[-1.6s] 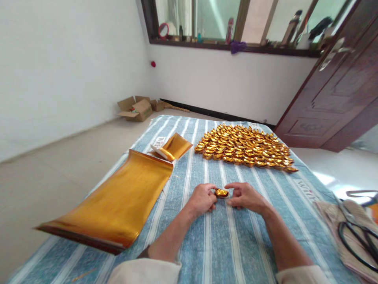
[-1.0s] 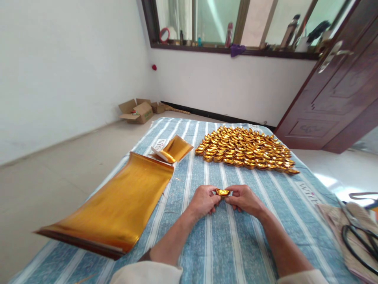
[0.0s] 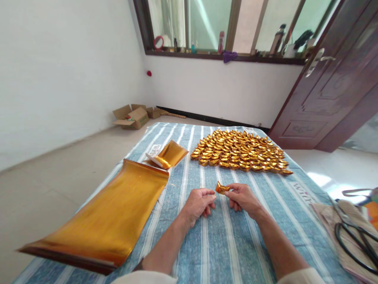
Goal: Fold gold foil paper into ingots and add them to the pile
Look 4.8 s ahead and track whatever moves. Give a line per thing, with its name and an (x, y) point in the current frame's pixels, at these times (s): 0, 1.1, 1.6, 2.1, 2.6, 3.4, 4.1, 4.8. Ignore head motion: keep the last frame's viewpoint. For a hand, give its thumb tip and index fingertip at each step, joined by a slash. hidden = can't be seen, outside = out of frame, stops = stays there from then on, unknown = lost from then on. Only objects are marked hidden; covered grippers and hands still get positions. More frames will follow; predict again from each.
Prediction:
folded gold foil ingot: (222, 189) (230, 177) (229, 177) (233, 175) (236, 174) (239, 172) (202, 168) (192, 164)
left hand: (216, 197)/(217, 194) (218, 199)/(216, 196) (218, 199)/(216, 196) (216, 200)/(216, 196) (215, 200)/(215, 197) (216, 200)/(215, 197) (215, 201)/(216, 198) (214, 205)/(218, 201)
right hand: (223, 192)/(221, 191) (234, 183)/(231, 180) (231, 180)/(231, 180) (236, 179)/(234, 177) (240, 177)/(238, 174) (243, 175)/(241, 173) (206, 170)/(204, 171) (194, 165)/(196, 166)

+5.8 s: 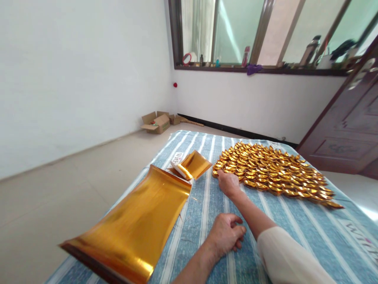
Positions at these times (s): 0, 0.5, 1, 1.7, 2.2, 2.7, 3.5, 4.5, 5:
small gold foil sheet: (196, 165) (196, 165) (214, 168) (257, 212) (251, 208) (249, 208) (251, 204) (252, 217) (252, 219)
left hand: (243, 231)/(245, 225) (245, 231)/(249, 229) (244, 228)/(245, 223) (233, 208)/(228, 200) (234, 198)/(227, 206) (233, 209)/(226, 214) (230, 204)/(227, 201) (236, 224)/(240, 229) (234, 220)/(235, 227)
right hand: (220, 176)/(219, 177) (205, 167)/(206, 177) (227, 168)/(229, 177) (267, 206)/(274, 217) (259, 205)/(263, 213) (261, 205)/(263, 211) (265, 211)/(259, 209) (270, 235)/(268, 235) (266, 223)/(264, 228)

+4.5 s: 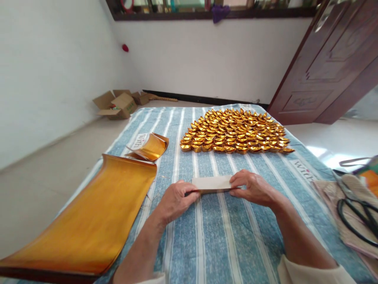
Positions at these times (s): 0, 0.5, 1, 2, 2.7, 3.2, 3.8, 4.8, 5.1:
left hand: (199, 194)/(204, 197) (198, 190)/(200, 196) (207, 195)/(210, 187) (230, 218)/(225, 197) (227, 216)/(223, 194) stops
right hand: (232, 193)/(230, 193) (228, 185)/(228, 189) (227, 182)/(228, 187) (228, 181)/(226, 176) (230, 179)/(228, 178) (229, 179)/(229, 181) (229, 180)/(230, 183) (224, 187)/(228, 185) (228, 187)/(229, 183)

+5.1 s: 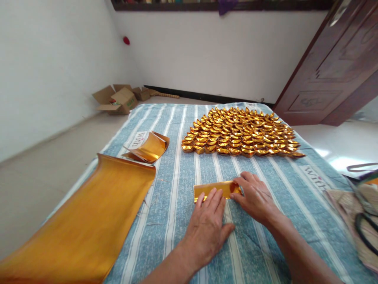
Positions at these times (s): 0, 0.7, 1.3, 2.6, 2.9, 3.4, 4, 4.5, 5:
small gold foil sheet: (217, 190) (214, 191) (214, 192) (212, 193) (217, 193) (222, 198) (221, 199) (222, 194) (223, 193)
left hand: (232, 225)/(228, 199) (235, 226)/(228, 197) (214, 222)/(214, 202) (195, 218)/(200, 208) (196, 218)/(201, 213) (206, 219)/(211, 219) (208, 220)/(210, 217) (212, 216)/(213, 210) (205, 206)/(208, 209)
right hand: (232, 193)/(233, 188) (229, 194)/(230, 197) (226, 196)/(230, 195) (233, 195)/(231, 197) (240, 192)/(243, 193) (245, 188)/(249, 191) (232, 199)/(233, 198) (216, 211)/(218, 211) (219, 205)/(222, 213)

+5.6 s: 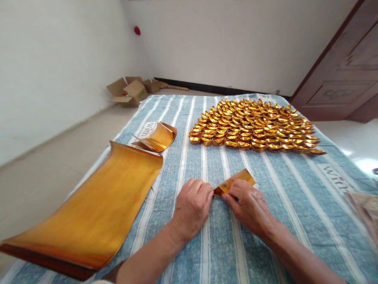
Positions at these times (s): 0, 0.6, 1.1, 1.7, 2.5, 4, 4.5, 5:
left hand: (212, 191)/(211, 198) (224, 220)/(226, 203) (226, 220)/(225, 200) (227, 219)/(226, 199) unknown
right hand: (226, 193)/(231, 204) (225, 193)/(229, 204) (226, 191)/(231, 204) (226, 190)/(231, 204) (226, 190)/(231, 204) (227, 190)/(232, 203) (232, 192)/(236, 200) (225, 208)/(220, 203)

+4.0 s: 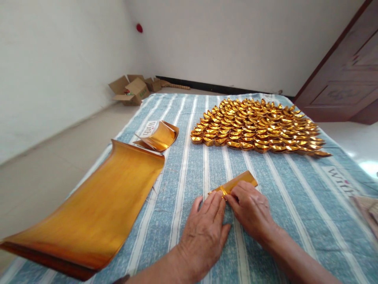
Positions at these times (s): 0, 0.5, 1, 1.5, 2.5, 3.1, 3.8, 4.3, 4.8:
small gold foil sheet: (232, 185) (233, 188) (234, 188) (235, 190) (236, 186) (237, 187) (235, 192) (237, 195) (239, 198)
left hand: (231, 223)/(228, 201) (232, 224)/(229, 201) (231, 225)/(228, 201) (227, 228)/(220, 199) (232, 229)/(227, 199) (230, 227)/(226, 199) (223, 212)/(225, 203) (220, 199)/(221, 199) (218, 197)/(221, 198)
right hand: (230, 191)/(234, 204) (234, 193)/(238, 201) (227, 210)/(222, 204) (228, 213)/(223, 204) (228, 210)/(223, 206) (231, 210)/(231, 214) (248, 184)/(248, 186) (250, 188)/(250, 180) (247, 193)/(249, 183)

